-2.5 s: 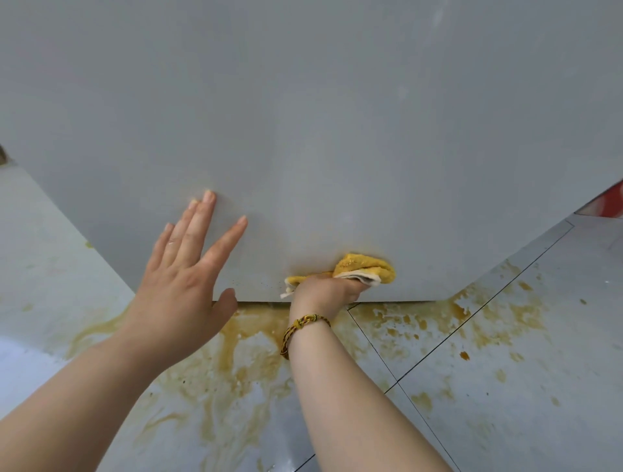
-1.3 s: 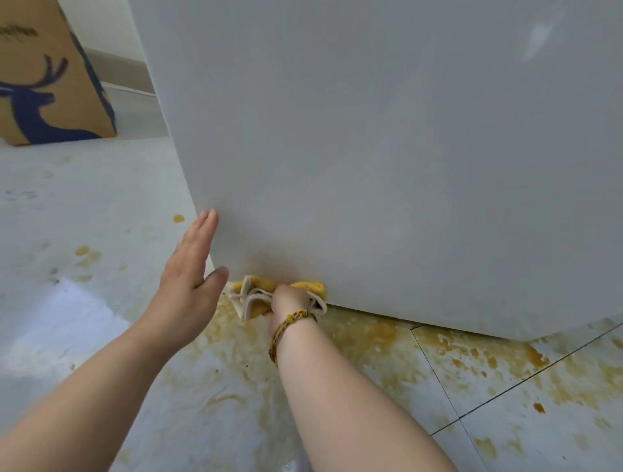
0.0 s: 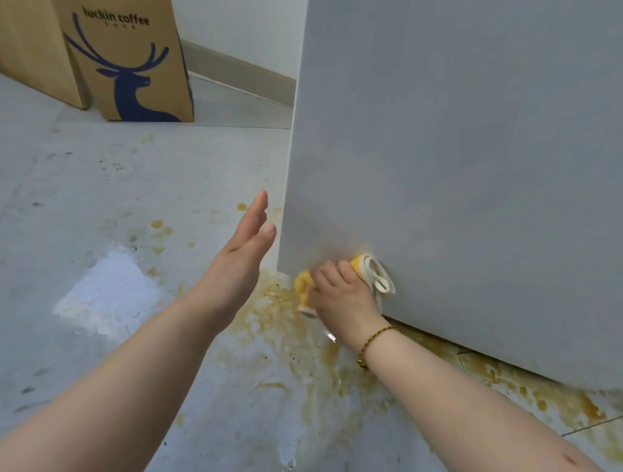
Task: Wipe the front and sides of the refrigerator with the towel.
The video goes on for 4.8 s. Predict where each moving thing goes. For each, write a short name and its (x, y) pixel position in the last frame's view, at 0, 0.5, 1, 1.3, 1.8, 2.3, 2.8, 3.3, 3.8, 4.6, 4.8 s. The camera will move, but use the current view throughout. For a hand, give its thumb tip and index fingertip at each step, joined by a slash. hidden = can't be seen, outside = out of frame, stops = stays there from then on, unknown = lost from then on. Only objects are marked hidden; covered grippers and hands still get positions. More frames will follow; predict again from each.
yellow towel with white trim: (346, 279) (400, 310) (578, 405) outside hidden hidden hidden hidden hidden outside outside
left hand: (272, 219)/(269, 181) (315, 249)/(318, 205) (428, 260)/(454, 204) outside unknown
right hand: (318, 295)/(329, 296) (405, 356)/(396, 330) (620, 433)/(574, 382) outside unknown

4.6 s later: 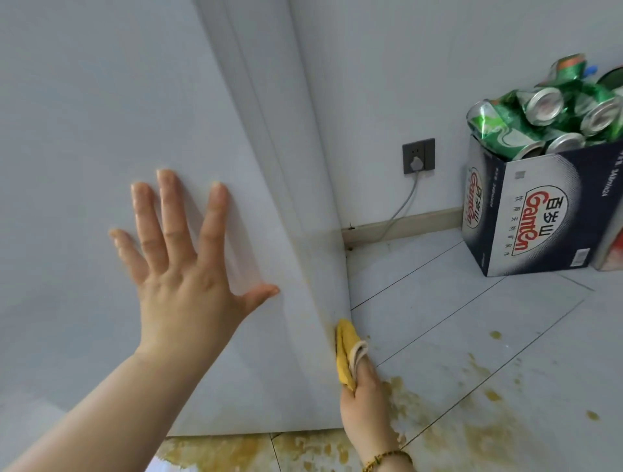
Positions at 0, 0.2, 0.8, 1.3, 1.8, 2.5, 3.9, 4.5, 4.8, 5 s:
yellow towel with white trim: (349, 354) (346, 336) (345, 349) (364, 415) (350, 391) (349, 351) (104, 214) outside outside (89, 369)
left hand: (274, 294)/(227, 180) (276, 302)/(231, 189) (302, 344)/(266, 275) (301, 342)/(276, 283) (286, 334)/(272, 281) (259, 324)/(238, 264) outside/(12, 258) outside outside outside
right hand: (344, 362)/(338, 318) (347, 351)/(331, 317) (347, 366)/(339, 331) (365, 406)/(359, 387) (356, 373)/(334, 359) (341, 346)/(324, 324) (128, 207)/(47, 155) (16, 210)/outside outside (70, 388)/(66, 355)

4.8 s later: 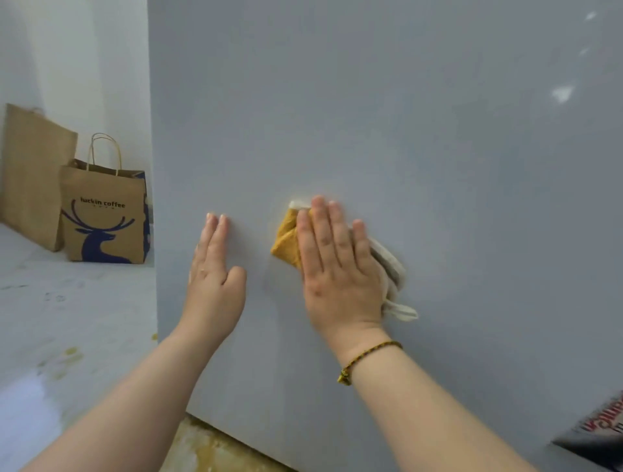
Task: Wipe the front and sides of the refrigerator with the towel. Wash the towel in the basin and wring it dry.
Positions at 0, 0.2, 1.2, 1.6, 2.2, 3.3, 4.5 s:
yellow towel with white trim: (326, 251) (283, 352) outside hidden hidden hidden hidden
left hand: (232, 261)/(222, 209) (204, 300)/(199, 243) outside unknown
right hand: (318, 247)/(314, 205) (267, 362)/(256, 323) outside unknown

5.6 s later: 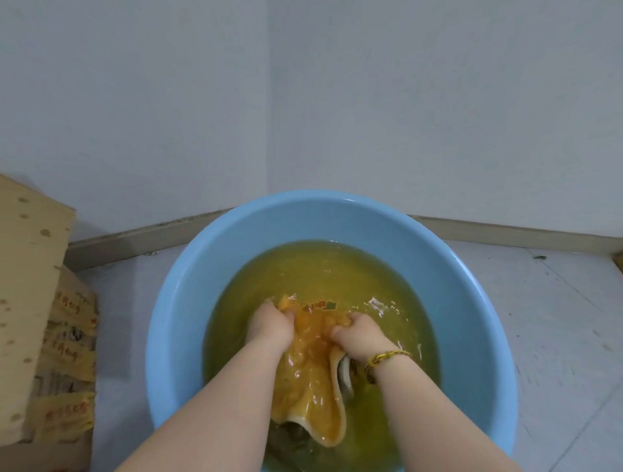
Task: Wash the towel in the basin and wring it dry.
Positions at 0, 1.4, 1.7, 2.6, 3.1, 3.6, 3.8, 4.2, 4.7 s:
yellow towel with white trim: (311, 365) (323, 249) (338, 262) (330, 303) (342, 343) (346, 325) (348, 322) (325, 309) (326, 319)
left hand: (287, 302)/(268, 300) (313, 208)/(316, 219) (298, 202)/(341, 222) (349, 265)/(333, 286) (383, 380)/(376, 359) (346, 306)/(339, 298) (338, 331)/(328, 264) (325, 264)/(322, 271) (330, 254)/(319, 281)
right hand: (327, 326)/(338, 319) (318, 286)/(317, 224) (316, 299)/(328, 266) (310, 350)/(307, 314) (361, 260)/(348, 269) (343, 346)/(356, 341) (345, 340)/(361, 333) (336, 326)/(337, 303) (313, 367)/(325, 353)

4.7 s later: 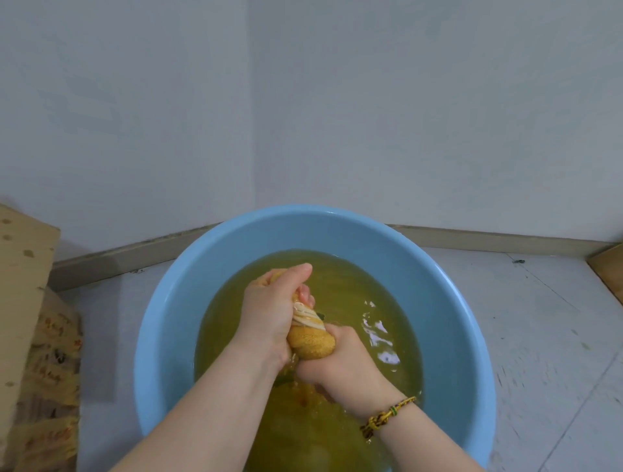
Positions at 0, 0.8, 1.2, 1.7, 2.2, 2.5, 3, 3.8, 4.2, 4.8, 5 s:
yellow towel with white trim: (308, 329) (323, 290) (394, 167) hidden hidden hidden hidden hidden hidden hidden hidden
left hand: (311, 266)/(300, 292) (300, 243)/(327, 255) (409, 135)/(406, 147) unknown
right hand: (297, 376)/(308, 362) (309, 331)/(317, 317) (382, 195)/(387, 177) unknown

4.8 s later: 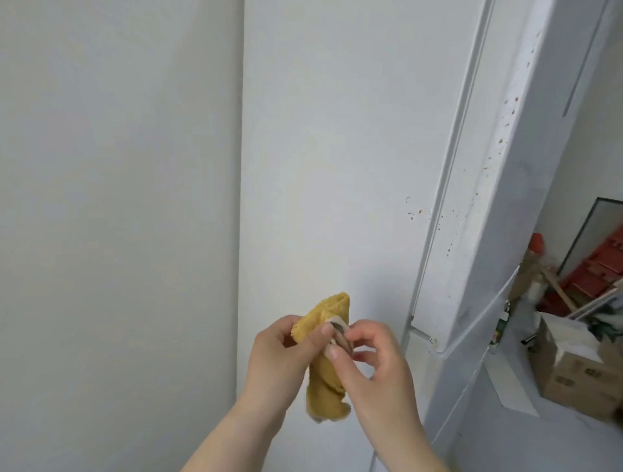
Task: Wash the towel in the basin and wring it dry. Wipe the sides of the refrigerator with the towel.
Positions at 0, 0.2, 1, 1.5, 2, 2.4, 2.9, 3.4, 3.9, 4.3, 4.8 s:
yellow towel with white trim: (324, 355) (310, 351) (339, 354) (341, 347) (336, 358) (361, 316) (505, 63) (511, 37) outside outside outside
left hand: (332, 323)/(326, 334) (317, 306)/(314, 326) (307, 295)/(324, 315) (310, 320)/(314, 331) (290, 285)/(321, 305) (355, 284)/(355, 243) (382, 119)/(387, 103) (419, 72)/(408, 42) (419, 79)/(409, 50) (413, 63)/(407, 47) (412, 67)/(405, 42)
right hand: (319, 341)/(337, 339) (331, 325)/(335, 334) (370, 313)/(370, 300) (366, 346)/(361, 335) (395, 361)/(373, 335) (359, 295)/(357, 279) (525, 11)/(501, 7) (478, 72)/(513, 37) outside outside outside

